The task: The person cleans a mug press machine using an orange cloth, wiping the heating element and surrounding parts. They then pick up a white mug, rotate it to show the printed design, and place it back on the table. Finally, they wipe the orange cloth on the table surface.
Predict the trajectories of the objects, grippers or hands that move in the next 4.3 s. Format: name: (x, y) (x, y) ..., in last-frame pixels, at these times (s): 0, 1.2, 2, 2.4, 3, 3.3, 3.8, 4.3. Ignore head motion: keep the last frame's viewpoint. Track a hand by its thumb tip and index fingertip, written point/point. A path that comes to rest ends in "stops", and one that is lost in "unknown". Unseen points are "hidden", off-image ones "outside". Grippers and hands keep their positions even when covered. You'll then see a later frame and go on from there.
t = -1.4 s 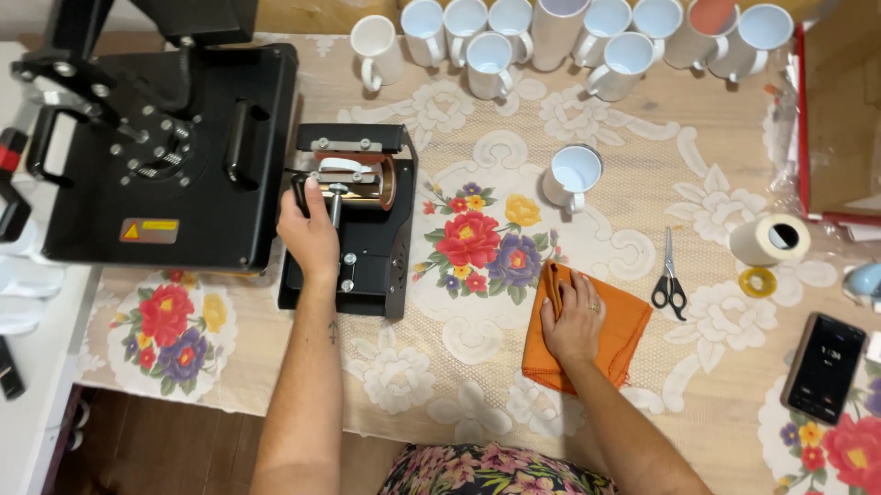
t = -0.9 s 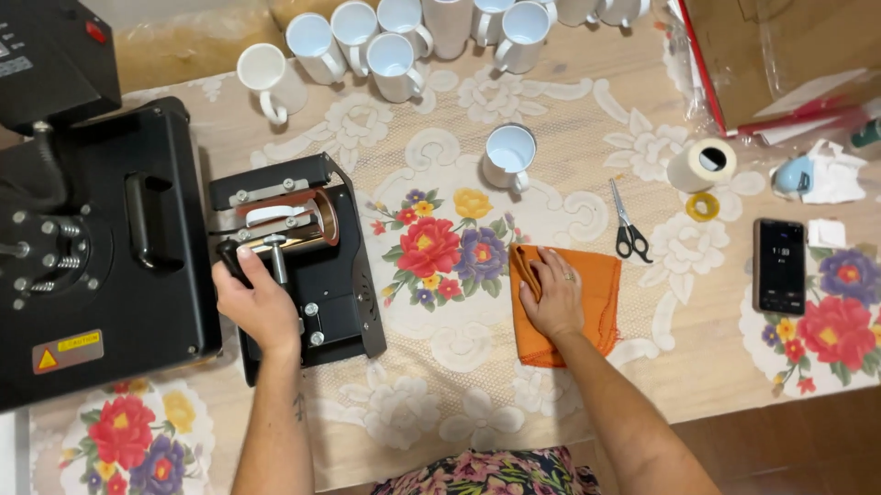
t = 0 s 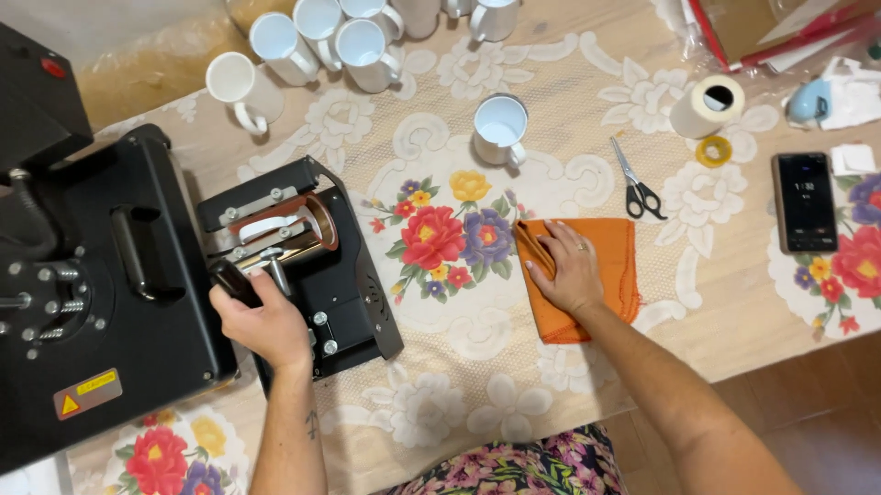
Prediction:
yellow tape roll: (713, 151) (725, 146) (689, 417) (676, 478) (646, 430) (627, 400) (620, 380) (608, 369)
left hand: (254, 273)/(237, 277) (252, 283)/(229, 284) (624, 374)/(626, 354) (613, 416)/(612, 404) (592, 434)/(593, 412) (567, 380)/(572, 381) (574, 388)/(554, 336) (559, 349)/(562, 348)
right hand: (527, 263)/(538, 239) (704, 160)/(714, 155) (659, 425)/(633, 374) (643, 486)/(626, 415) (589, 416)/(609, 395) (584, 402)/(604, 382) (578, 391)/(604, 367) (564, 382)/(592, 358)

